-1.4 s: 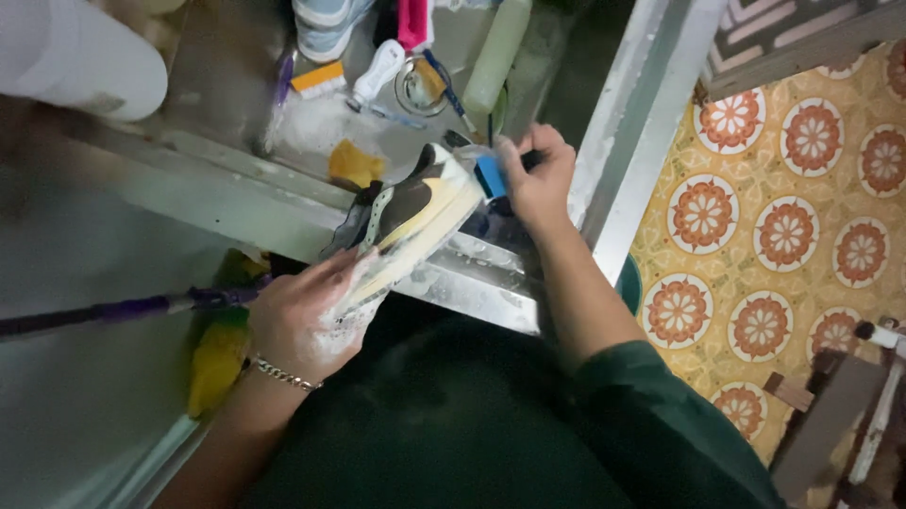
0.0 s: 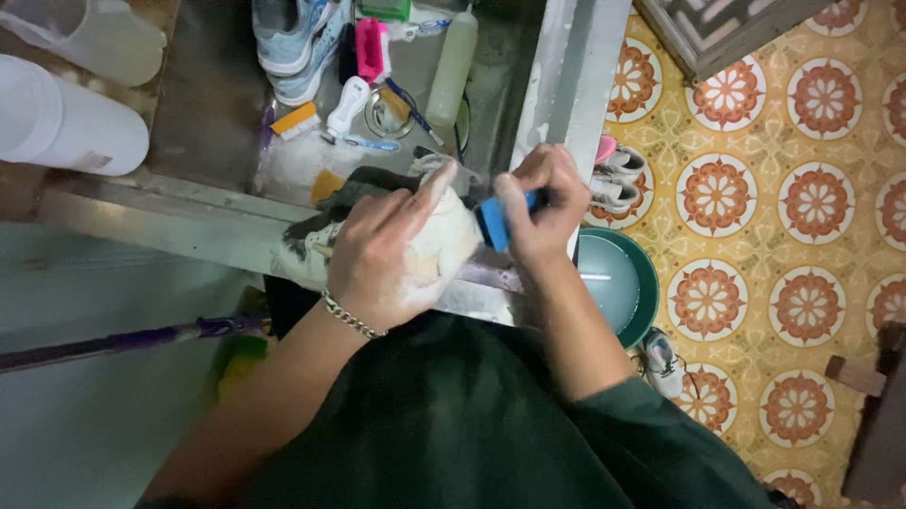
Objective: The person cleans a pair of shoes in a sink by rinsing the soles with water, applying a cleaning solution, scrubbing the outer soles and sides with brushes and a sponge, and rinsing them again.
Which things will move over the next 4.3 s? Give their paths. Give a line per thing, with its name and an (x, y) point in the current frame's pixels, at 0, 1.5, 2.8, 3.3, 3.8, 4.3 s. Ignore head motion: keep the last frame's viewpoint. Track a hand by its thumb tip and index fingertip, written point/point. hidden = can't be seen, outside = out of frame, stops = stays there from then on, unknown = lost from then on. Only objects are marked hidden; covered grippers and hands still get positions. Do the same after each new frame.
white and black sneaker: (389, 238) (340, 229) (305, 223) (281, 210) (277, 203) (292, 203)
bunch of wet shoelaces: hidden hidden hidden (442, 170) (453, 130) hidden
left hand: (444, 244)/(457, 165) (344, 303)/(351, 301) (308, 334)/(300, 325) (300, 312)/(298, 299) (302, 298)/(299, 291) (292, 335)/(298, 285)
right hand: (489, 206)/(511, 211) (348, 163)/(362, 166) (431, 197)/(433, 191) (460, 160)/(465, 155) (464, 76)/(482, 104) unknown

